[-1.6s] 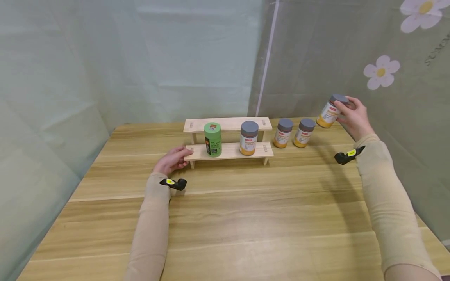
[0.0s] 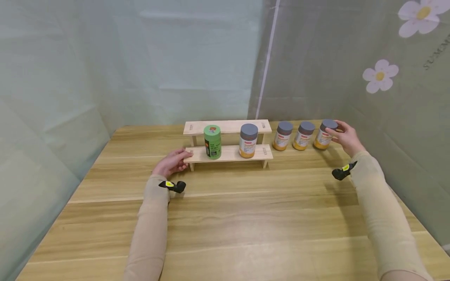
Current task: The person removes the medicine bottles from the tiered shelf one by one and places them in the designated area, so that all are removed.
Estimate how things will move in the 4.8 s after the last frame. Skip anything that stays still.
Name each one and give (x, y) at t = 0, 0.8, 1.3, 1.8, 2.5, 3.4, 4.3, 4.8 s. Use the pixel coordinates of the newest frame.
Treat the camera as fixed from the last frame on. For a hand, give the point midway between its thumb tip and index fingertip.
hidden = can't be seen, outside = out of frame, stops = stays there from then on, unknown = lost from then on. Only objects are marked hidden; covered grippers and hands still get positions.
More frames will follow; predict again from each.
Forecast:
right hand: (321, 124) (325, 125) (325, 120) (324, 115) (305, 116) (273, 121) (265, 126) (258, 127)

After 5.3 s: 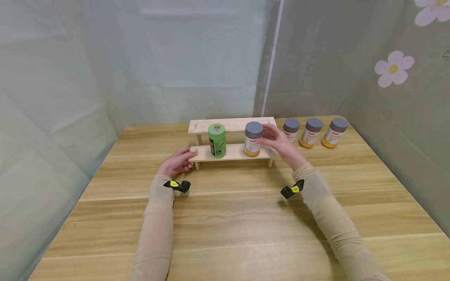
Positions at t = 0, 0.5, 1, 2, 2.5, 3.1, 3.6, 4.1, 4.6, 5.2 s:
gray-capped medicine bottle with white and orange label: (253, 139) (253, 139) (260, 138) (288, 131) (291, 136) (294, 140) (294, 145) stops
right hand: (251, 133) (248, 133) (254, 131) (284, 124) (288, 131) (290, 134) (289, 138) (288, 139) (291, 136) (291, 120)

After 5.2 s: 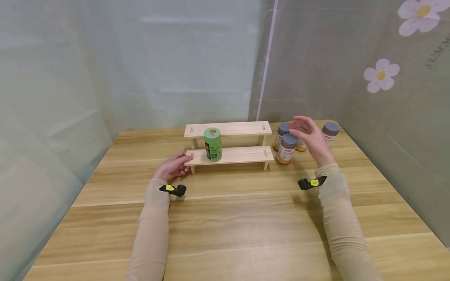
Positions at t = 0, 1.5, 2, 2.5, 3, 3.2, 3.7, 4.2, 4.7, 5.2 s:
right hand: (284, 124) (242, 126) (230, 129) (221, 132) (215, 133) (212, 133) (202, 135) (196, 138) (195, 139) (197, 134)

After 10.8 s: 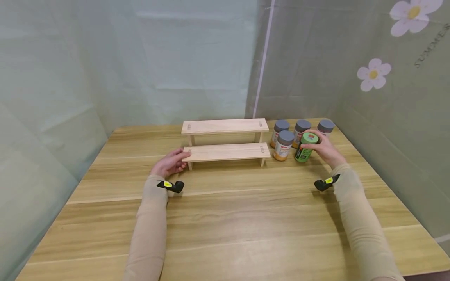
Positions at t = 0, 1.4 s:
right hand: (295, 139) (304, 121)

